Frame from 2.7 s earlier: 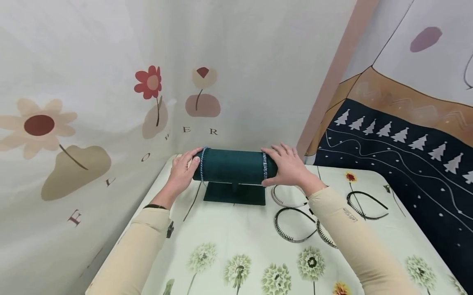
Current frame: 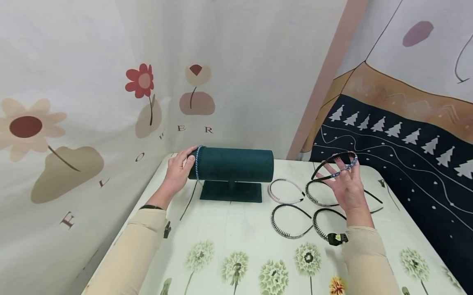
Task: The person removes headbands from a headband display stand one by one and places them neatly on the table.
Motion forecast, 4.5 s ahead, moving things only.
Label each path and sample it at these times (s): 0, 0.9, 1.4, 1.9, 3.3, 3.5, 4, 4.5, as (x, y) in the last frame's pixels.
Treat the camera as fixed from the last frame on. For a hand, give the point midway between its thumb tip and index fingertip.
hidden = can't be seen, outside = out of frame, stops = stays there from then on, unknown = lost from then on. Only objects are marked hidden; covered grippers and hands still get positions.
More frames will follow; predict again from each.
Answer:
black headband with blue-silver rhinestones: (338, 167) (355, 196) (374, 228) (373, 234) stops
right hand: (340, 157) (348, 196) (372, 228) (371, 235) (369, 235) (369, 235) (371, 232) (374, 229)

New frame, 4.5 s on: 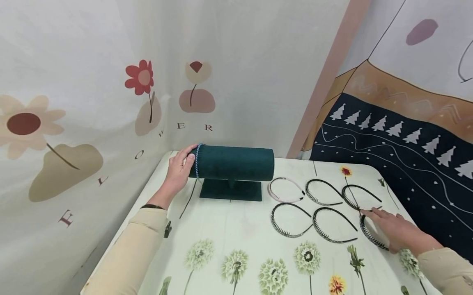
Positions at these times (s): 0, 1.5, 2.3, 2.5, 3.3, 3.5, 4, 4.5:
black headband with blue-silver rhinestones: (372, 233) (382, 232) stops
thin blue beaded headband: (197, 161) (197, 161) (197, 161) (198, 163) (216, 164) (219, 164) (232, 164) (247, 163)
right hand: (374, 228) (284, 150) (189, 158) (191, 158) (207, 162) (209, 161) (223, 158) (239, 156)

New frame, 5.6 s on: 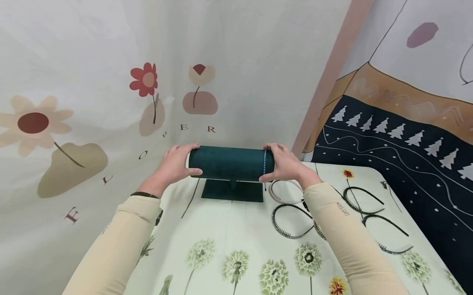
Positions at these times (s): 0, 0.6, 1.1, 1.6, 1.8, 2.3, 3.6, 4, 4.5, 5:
thin blue beaded headband: (265, 164) (271, 164) (292, 165) (308, 168) (312, 170) (313, 177) (240, 219) (241, 222) stops
right hand: (255, 163) (263, 160) (288, 160) (311, 158) (317, 162) (314, 167) (226, 223) (227, 224) stops

